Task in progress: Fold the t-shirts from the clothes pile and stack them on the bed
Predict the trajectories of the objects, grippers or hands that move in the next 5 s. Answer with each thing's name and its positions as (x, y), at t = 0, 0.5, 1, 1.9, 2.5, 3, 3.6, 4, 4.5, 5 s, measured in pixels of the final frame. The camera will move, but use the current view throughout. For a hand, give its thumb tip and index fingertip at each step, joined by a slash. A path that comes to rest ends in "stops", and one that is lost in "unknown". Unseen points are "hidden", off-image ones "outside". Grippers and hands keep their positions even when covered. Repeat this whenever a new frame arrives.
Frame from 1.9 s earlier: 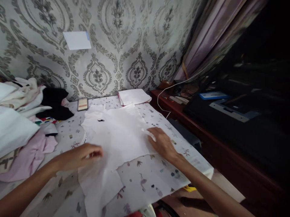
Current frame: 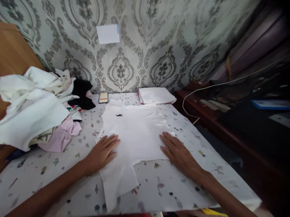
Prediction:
white t-shirt with small black logo: (131, 137) (132, 137) (132, 137) (134, 141) (134, 142) (134, 143) (133, 142) stops
left hand: (116, 153)/(120, 142) (113, 101)/(111, 102) (114, 99)/(112, 99) (110, 130)/(113, 132) (117, 125)/(119, 125) (105, 114)/(105, 113) (103, 117)/(104, 116) (118, 129)/(117, 128) (120, 129)/(118, 131) (117, 121)/(114, 113)
right hand: (163, 147)/(159, 136) (153, 108)/(148, 106) (154, 106)/(153, 104) (164, 122)/(159, 117) (160, 112)/(158, 110) (160, 115)/(157, 111) (161, 113)/(158, 111) (161, 115)/(159, 112) (160, 116)/(158, 113) (149, 114)/(150, 109)

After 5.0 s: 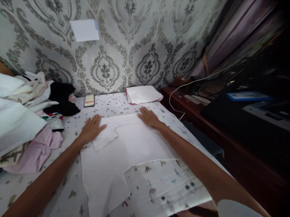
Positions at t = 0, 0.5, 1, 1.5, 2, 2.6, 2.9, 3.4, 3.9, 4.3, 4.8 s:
white t-shirt with small black logo: (123, 143) (122, 145) (119, 148) (121, 146) (122, 147) (121, 148) (120, 147) (123, 132) (123, 133) (123, 132) (124, 130)
left hand: (104, 126)/(101, 117) (103, 126)/(102, 118) (113, 147)/(112, 130) (109, 146)/(107, 130) (99, 185)/(106, 166) (87, 197)/(96, 199) (91, 190)/(92, 196) (93, 127)/(94, 131) (94, 137)/(92, 130) (94, 135)/(93, 131) (93, 133)/(94, 130)
right hand: (138, 114)/(138, 109) (141, 117)/(141, 111) (115, 137)/(113, 126) (131, 131)/(130, 122) (165, 151)/(162, 140) (171, 157)/(169, 159) (171, 155)/(168, 155) (154, 120)/(156, 123) (159, 127)/(155, 121) (162, 131)/(155, 128) (161, 132)/(157, 130)

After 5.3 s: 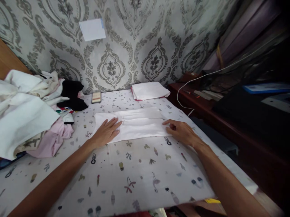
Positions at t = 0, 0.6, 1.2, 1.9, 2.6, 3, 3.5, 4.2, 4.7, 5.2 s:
white t-shirt with small black logo: (130, 124) (130, 124) (127, 126) (128, 125) (129, 124) (128, 124) (130, 125) (129, 124) (121, 127) (119, 128)
left hand: (119, 131)/(122, 122) (129, 149)/(136, 137) (96, 124)/(99, 123) (104, 125)/(107, 123) (123, 133)/(124, 121) (146, 126)/(145, 114) (147, 126)/(143, 116) (134, 108)/(135, 111) (127, 110)/(130, 112) (129, 116)/(130, 110)
right hand: (168, 128)/(163, 125) (170, 126)/(165, 124) (121, 122)/(119, 119) (125, 120)/(123, 118) (158, 121)/(155, 116) (150, 117)/(148, 110) (156, 114)/(161, 115) (153, 113)/(154, 111) (129, 112)/(130, 111) (131, 141)/(127, 136)

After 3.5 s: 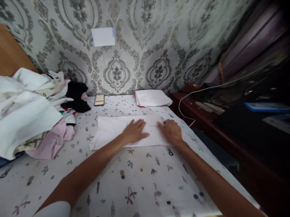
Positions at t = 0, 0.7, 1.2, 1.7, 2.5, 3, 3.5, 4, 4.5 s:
white t-shirt with small black logo: (131, 131) (132, 130) (124, 133) (122, 133) (122, 131) stops
left hand: (150, 134)/(146, 123) (138, 115)/(139, 118) (131, 117)/(133, 118) (132, 122)/(133, 116) (129, 131)/(126, 132) (133, 142)/(131, 141) (131, 135)/(135, 137) (129, 135)/(132, 138) (127, 136)/(134, 137)
right hand: (159, 122)/(163, 123) (156, 121)/(157, 119) (133, 119)/(134, 118) (133, 149)/(129, 143) (139, 136)/(141, 137) (140, 139)/(137, 137) (143, 139)/(139, 141) (140, 144)/(134, 138) (144, 148)/(134, 139)

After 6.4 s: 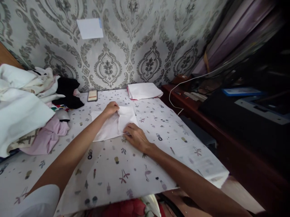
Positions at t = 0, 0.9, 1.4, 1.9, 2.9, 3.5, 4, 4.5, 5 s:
white t-shirt with small black logo: (115, 124) (115, 123) (115, 124) (116, 124) (114, 123) (116, 125) (114, 124) (108, 124) (98, 122)
left hand: (118, 109)/(118, 108) (122, 122)/(118, 124) (121, 124)/(119, 123) (118, 124)/(120, 120) (127, 115)/(126, 107) (129, 121)/(126, 112) (128, 130)/(122, 114) (108, 111)/(110, 113) (93, 117)/(92, 119)
right hand: (125, 134)/(124, 135) (127, 132)/(125, 131) (129, 133)/(128, 135) (128, 132)/(127, 135) (129, 129)/(131, 134) (123, 114)/(123, 110) (130, 121)/(135, 120) (116, 116)/(115, 112) (87, 130)/(86, 125)

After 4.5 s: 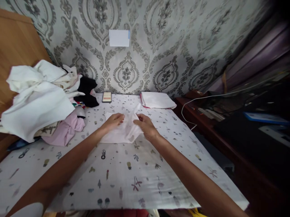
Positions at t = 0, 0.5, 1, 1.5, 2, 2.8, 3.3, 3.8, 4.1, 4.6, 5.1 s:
white t-shirt with small black logo: (123, 128) (114, 124) (114, 125) (115, 127) (113, 129) (126, 134) (126, 134) (128, 136) (136, 128) (138, 130) (163, 97)
left hand: (126, 115)/(126, 117) (110, 119)/(108, 120) (109, 113)/(108, 107) (126, 116)/(129, 115) (114, 115)/(110, 115) (126, 130)/(124, 121) (119, 123)/(116, 121) (121, 132)/(119, 128) (127, 124)/(128, 119) (131, 127)/(129, 122) (136, 131)/(136, 130)
right hand: (134, 121)/(132, 117) (104, 130)/(103, 125) (107, 138)/(104, 135) (101, 147)/(102, 135) (123, 132)/(126, 134) (132, 130)/(133, 123) (136, 132)/(140, 126) (140, 129)/(141, 121) (161, 115)/(150, 114) (148, 130)/(146, 124) (163, 97)/(163, 96)

